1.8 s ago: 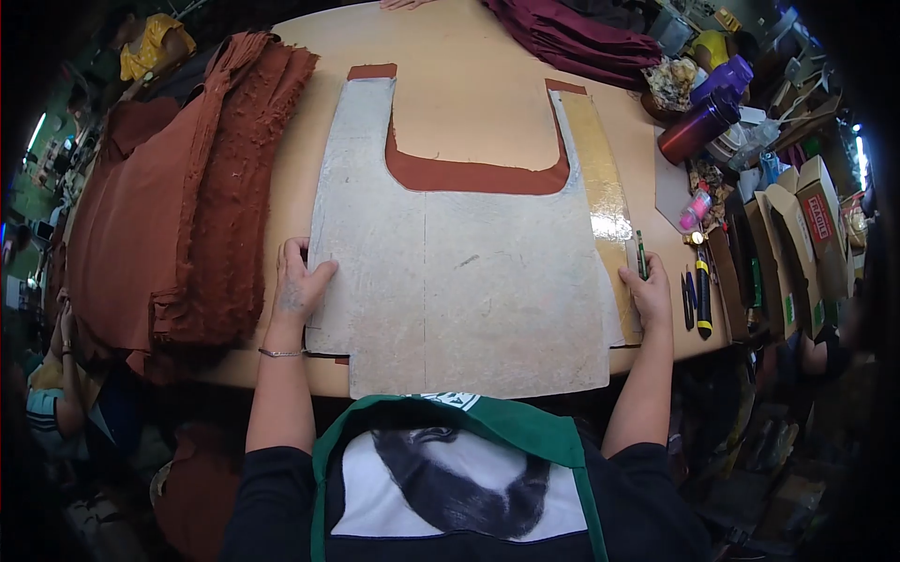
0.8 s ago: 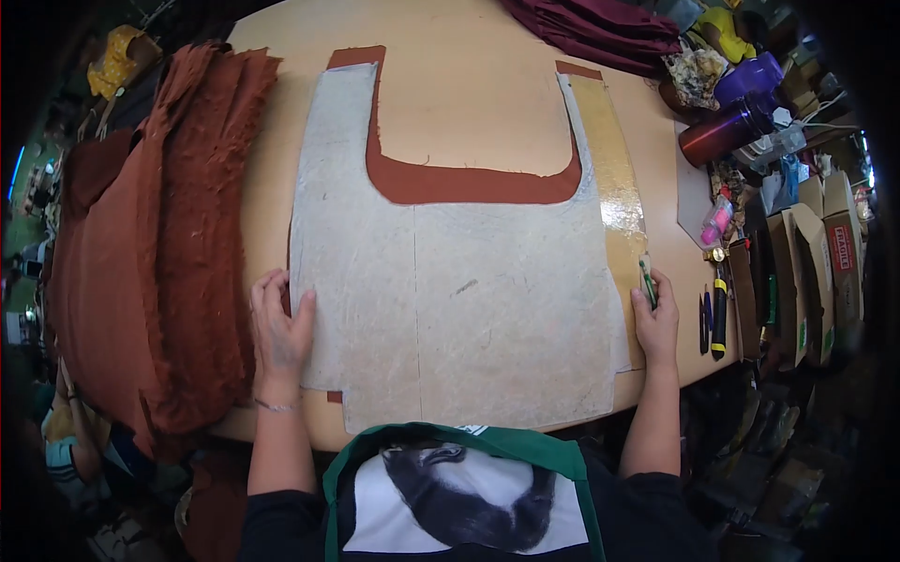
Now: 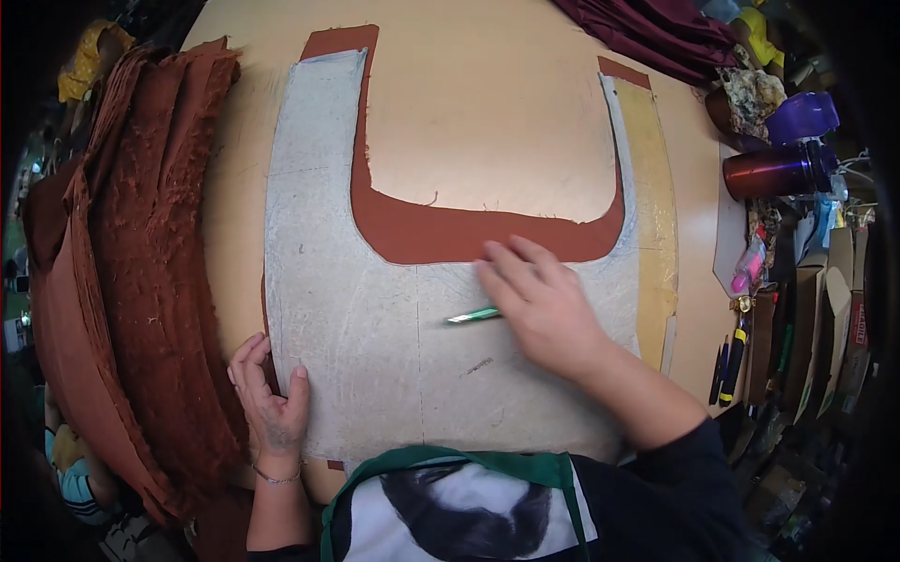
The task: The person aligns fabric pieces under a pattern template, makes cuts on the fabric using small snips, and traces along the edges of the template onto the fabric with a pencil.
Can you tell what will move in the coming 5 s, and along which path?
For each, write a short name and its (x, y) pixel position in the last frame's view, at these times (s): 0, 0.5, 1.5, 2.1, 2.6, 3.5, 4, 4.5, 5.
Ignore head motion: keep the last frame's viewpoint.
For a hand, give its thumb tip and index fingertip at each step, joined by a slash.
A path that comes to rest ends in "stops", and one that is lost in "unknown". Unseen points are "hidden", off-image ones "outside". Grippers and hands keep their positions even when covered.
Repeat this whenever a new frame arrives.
grey pattern template with yellow taped edge: (464, 344) (469, 344) (459, 355) (483, 370) (497, 359) (491, 345) (477, 337) (545, 323) (547, 326)
rust U-shaped fabric piece: (471, 236) (471, 236) (471, 236) (471, 236) (471, 236) (471, 236) (491, 227) (319, 302) (317, 314)
green pencil: (475, 316) (528, 276) (597, 281) (679, 336) (679, 332) (679, 308) (682, 306) (689, 337) (686, 336)
left hand: (295, 372)/(267, 343) (290, 372)/(270, 343) (296, 372)/(267, 347) (282, 370)/(251, 352) (297, 339)/(276, 303) (312, 348)/(272, 289) (314, 344)/(266, 292) (315, 348)/(270, 322) (313, 355)/(282, 348)
right hand: (512, 303)/(493, 264) (559, 267)/(548, 230) (621, 285)/(612, 251) (660, 347)/(671, 333) (662, 343)/(686, 329) (664, 318)/(675, 314) (668, 313)/(677, 305) (688, 347)/(697, 340) (685, 347)/(691, 342)

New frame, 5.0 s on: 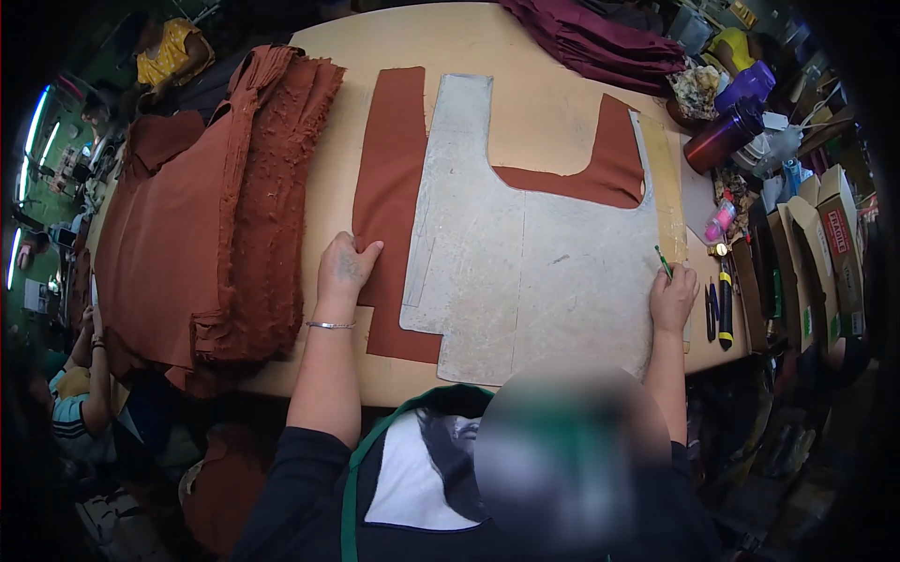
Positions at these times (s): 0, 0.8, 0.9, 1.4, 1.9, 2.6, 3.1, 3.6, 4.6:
grey pattern template with yellow taped edge: (551, 264) (554, 255) (561, 251) (563, 250) (554, 245) (554, 253) stops
rust U-shaped fabric piece: (391, 211) (165, 402) (168, 450) (246, 506) (182, 511) stops
left hand: (377, 250)/(353, 248) (141, 467)/(144, 463) (181, 506)/(184, 507) (247, 558)/outside (196, 315)/(175, 295) (233, 101)/(223, 112) (203, 95)/(205, 100) (199, 89)/(200, 109) (183, 113)/(182, 115)

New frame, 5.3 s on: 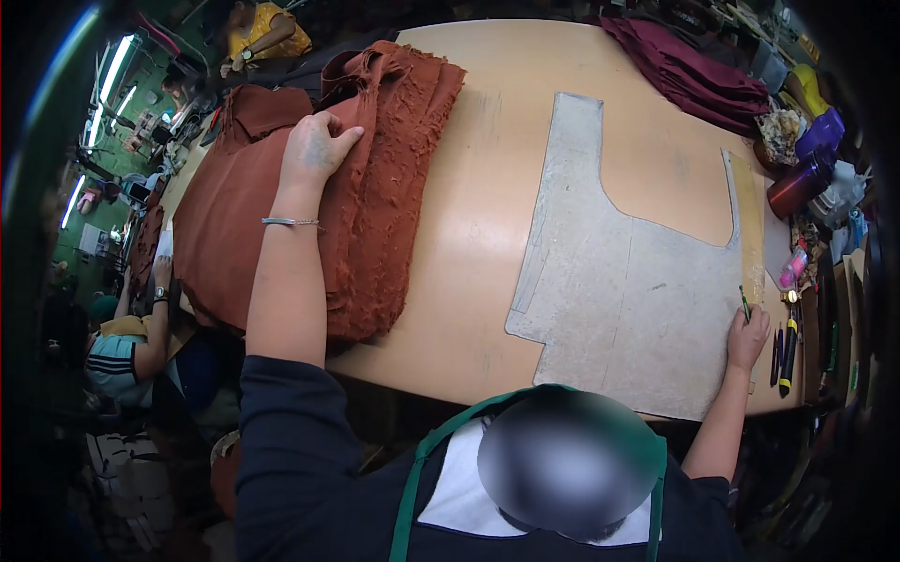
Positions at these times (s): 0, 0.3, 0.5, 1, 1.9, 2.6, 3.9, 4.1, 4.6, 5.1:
grey pattern template with yellow taped edge: (640, 285) (638, 285) (641, 287) (643, 286) (640, 339) stops
rust U-shaped fabric piece: hidden hidden hidden hidden hidden (308, 164) (575, 230) (544, 229) (548, 223) (664, 259)
green pencil: (745, 305) (746, 305) (745, 305) (745, 304) (603, 194) (347, 110) (702, 264) (636, 239) (640, 224) (763, 301)
left hand: (356, 130)/(334, 125) (363, 126)/(343, 130) (347, 121)/(336, 127) (348, 127)/(330, 143) (338, 130)/(331, 140) (197, 190)/(214, 196) (569, 201)/(574, 173) (298, 170)/(277, 153) unknown
right hand: (744, 310)/(749, 307) (744, 310)/(749, 308) (744, 309)/(749, 308) (744, 309)/(749, 307) (593, 203)/(603, 198) (354, 126)/(366, 115) (682, 264)/(691, 276) (622, 255)/(645, 257) (627, 242)/(646, 227) (750, 306)/(760, 306)

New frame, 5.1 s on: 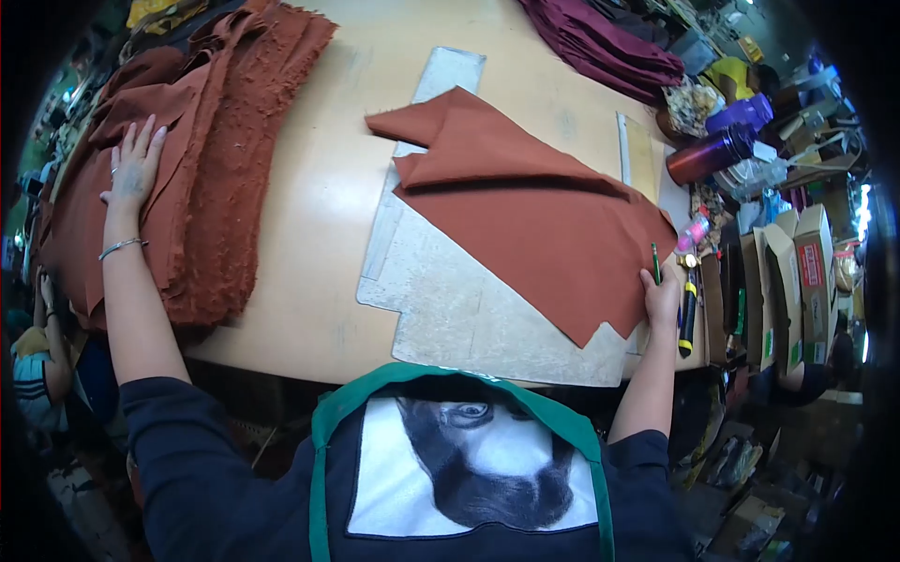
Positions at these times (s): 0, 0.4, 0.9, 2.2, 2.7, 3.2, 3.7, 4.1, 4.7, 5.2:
rust U-shaped fabric piece: (541, 218) (540, 217) (546, 218) (469, 151) (464, 182) (464, 250) (470, 238) (468, 238) (456, 239) (466, 238)
green pencil: (657, 264) (633, 302) (629, 300) (654, 215) (612, 235) (608, 291) (489, 277) stops
left hand: (162, 136)/(147, 119) (414, 194)/(385, 152) (447, 115)/(436, 111) (291, 156)/(283, 145) (349, 209)/(303, 151) (309, 217)/(293, 184) (389, 90)/(365, 62) (386, 66)/(374, 55) (367, 88)/(338, 82) (394, 72)/(378, 66)
right hand: (641, 269)/(653, 269) (614, 305)/(630, 315) (616, 307)/(629, 309) (617, 220)/(626, 205) (580, 252)/(599, 221) (603, 302)/(608, 284) (510, 275)/(500, 242) stops

